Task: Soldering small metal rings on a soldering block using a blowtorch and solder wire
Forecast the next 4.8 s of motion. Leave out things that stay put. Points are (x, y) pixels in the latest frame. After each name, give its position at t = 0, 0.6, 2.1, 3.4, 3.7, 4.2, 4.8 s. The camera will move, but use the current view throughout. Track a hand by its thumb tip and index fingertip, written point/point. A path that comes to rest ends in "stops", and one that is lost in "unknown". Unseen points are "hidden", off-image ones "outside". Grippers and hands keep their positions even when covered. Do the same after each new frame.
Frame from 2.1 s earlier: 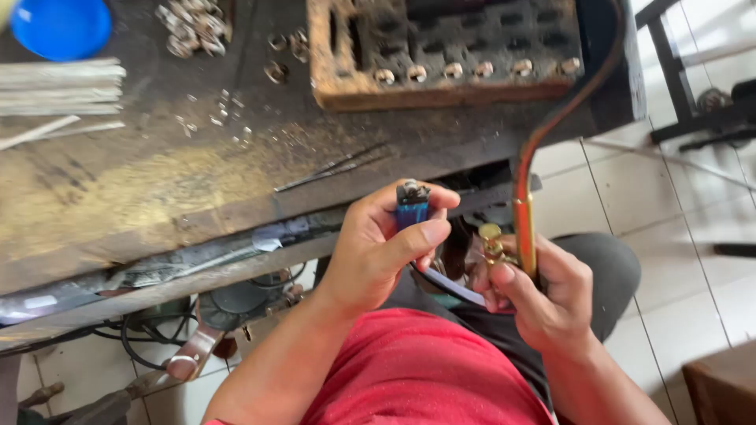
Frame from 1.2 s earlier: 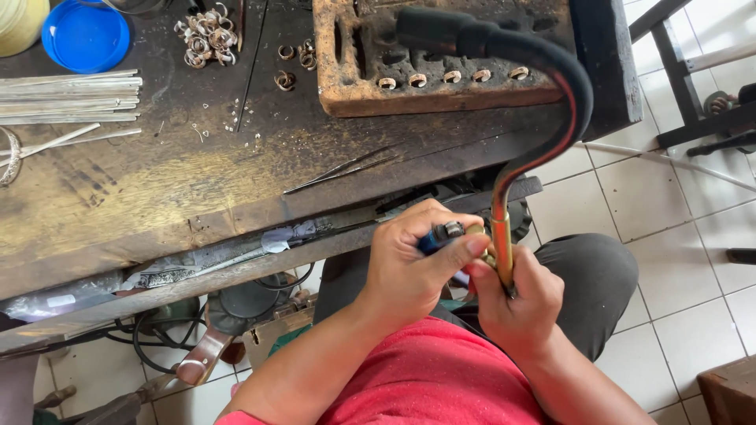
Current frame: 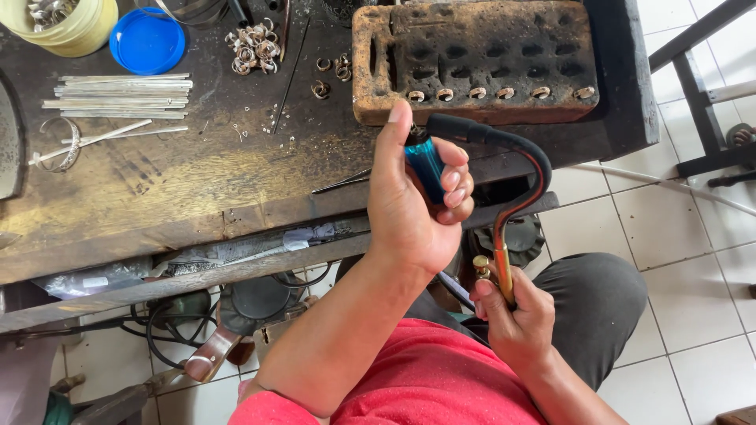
blue lighter: (425, 165) (426, 161) (398, 163) (155, 170) stops
curved blowtorch with brass handle: (513, 209) (519, 211) (504, 215) (612, 149) (660, 165) (634, 169) (644, 142)
thin metal soldering rod: (291, 77) (291, 77) (291, 77) hidden (289, 63) (287, 73) (244, 100)
left hand: (400, 106)/(454, 159) (381, 108)/(461, 162) (385, 139)/(423, 168) (275, 115)/(254, 112) (271, 98)/(268, 109) (267, 100)/(265, 111) (244, 98)/(259, 98)
right hand: (484, 281)/(480, 266) (485, 285)/(483, 274) (473, 283)/(471, 280) (566, 207)/(564, 215) (599, 226)/(598, 243) (587, 233)/(594, 242) (609, 216)/(613, 234)

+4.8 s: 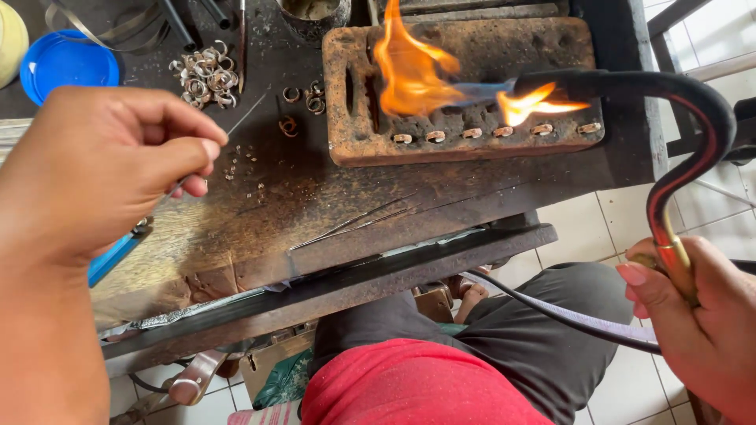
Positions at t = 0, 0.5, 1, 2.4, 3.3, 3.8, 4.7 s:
curved blowtorch with brass handle: (671, 183) (670, 186) (641, 204) (646, 226) (647, 232) (638, 236) (652, 232)
thin metal soldering rod: (207, 153) (103, 284) (171, 305) (367, 163) (360, 172) (358, 172) (354, 168)
left hand: (207, 149)/(226, 146) (69, 312)/(116, 274) (188, 268)/(192, 257) (370, 214)/(377, 193) (370, 207)/(377, 193) (374, 205)/(380, 192) (371, 203)/(377, 186)
right hand: (633, 264)/(634, 281) (633, 270)/(632, 286) (622, 294)/(624, 293) (625, 309)/(635, 316) (625, 310)/(629, 306) (618, 317)/(628, 313) (627, 311)/(642, 323)

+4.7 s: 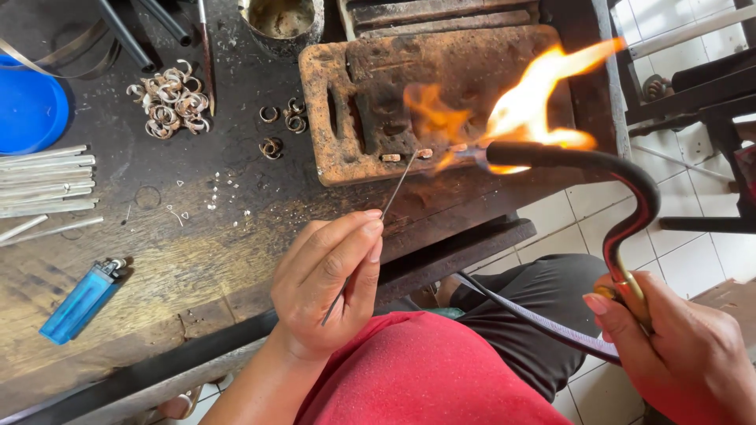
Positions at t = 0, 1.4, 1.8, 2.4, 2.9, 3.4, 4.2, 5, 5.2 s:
curved blowtorch with brass handle: (621, 230) (607, 230) (635, 228) (647, 221) (622, 231) (636, 228) (595, 235) (610, 228) (613, 223)
right hand: (603, 304)/(615, 312) (585, 308)/(616, 327) (603, 306)/(617, 312) (619, 302)/(611, 285) (600, 308)/(611, 317) (605, 306)/(611, 307) (586, 312)/(593, 311) (589, 302)/(595, 298) (591, 299)/(601, 290)

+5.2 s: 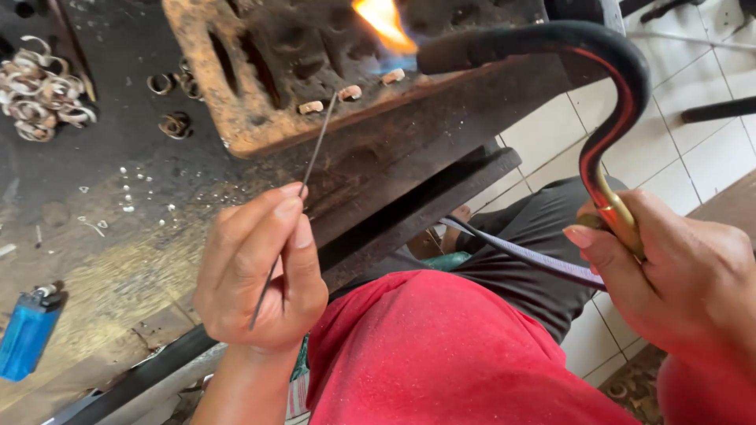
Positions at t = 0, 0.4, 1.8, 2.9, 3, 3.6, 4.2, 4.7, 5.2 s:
curved blowtorch with brass handle: (604, 136) (607, 135) (593, 168) (591, 164) (590, 164) (597, 160) (570, 152) stops
thin metal soldering rod: (294, 210) (276, 213) (277, 214) (279, 211) (279, 211) (278, 212) (286, 206) stops
left hand: (297, 223)/(295, 208) (279, 226)/(281, 203) (285, 227)/(290, 204) (286, 226)/(291, 204) (286, 226)/(291, 204) (285, 227)/(290, 204) (292, 218)/(296, 200) stops
right hand: (584, 231)/(596, 217) (589, 236)/(596, 232) (573, 257)/(576, 240) (569, 253)/(573, 241) (570, 253)/(573, 241) (574, 248)/(575, 235) (570, 246)/(576, 238) stops

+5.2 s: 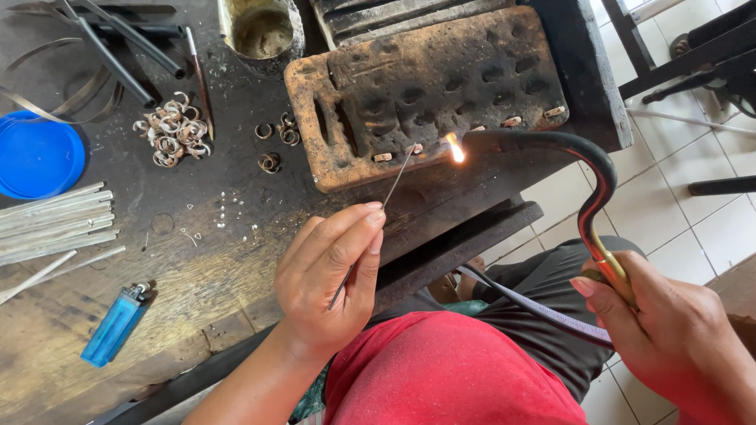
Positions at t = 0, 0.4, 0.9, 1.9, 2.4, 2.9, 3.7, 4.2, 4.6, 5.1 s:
curved blowtorch with brass handle: (592, 207) (591, 208) (592, 208) (622, 212) (630, 206) (616, 215) (626, 215) (612, 214) (611, 211) (603, 213)
left hand: (376, 235)/(383, 218) (375, 236)/(382, 222) (376, 239)/(379, 222) (366, 244)/(370, 231) stops
right hand: (590, 289)/(595, 285) (590, 288)/(598, 287) (590, 287)/(600, 286) (607, 298)/(613, 288) (611, 291)/(617, 290) (603, 297)/(606, 290) (607, 294)/(606, 291) (598, 296)/(599, 290) (595, 291)/(596, 292) (587, 297)/(601, 300)

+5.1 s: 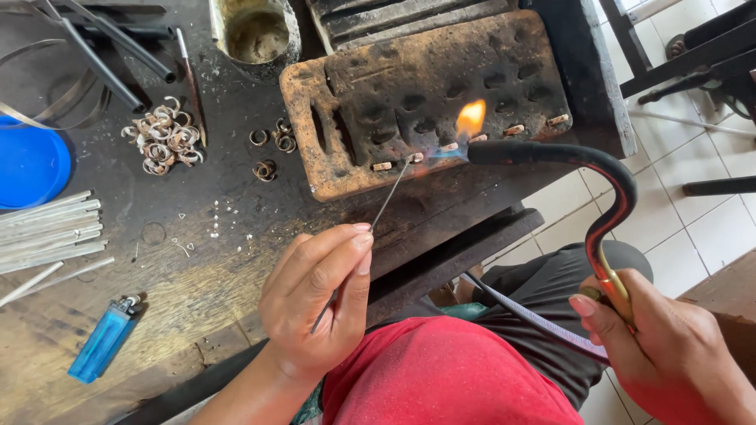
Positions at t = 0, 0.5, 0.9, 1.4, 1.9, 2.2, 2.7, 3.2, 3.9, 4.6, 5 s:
curved blowtorch with brass handle: (604, 221) (638, 217) (600, 212) (618, 216) (610, 208) (601, 206) (603, 209) (608, 207) (607, 224) (612, 227) (621, 233)
right hand: (587, 306)/(600, 309) (600, 292)/(601, 300) (586, 296)/(594, 303) (596, 296)/(598, 307) (583, 295)/(601, 299) (575, 293)/(605, 297) (583, 290)/(601, 308) (586, 288)/(603, 309) (588, 299)/(595, 298) (595, 303)/(606, 302) (600, 307)/(604, 305)

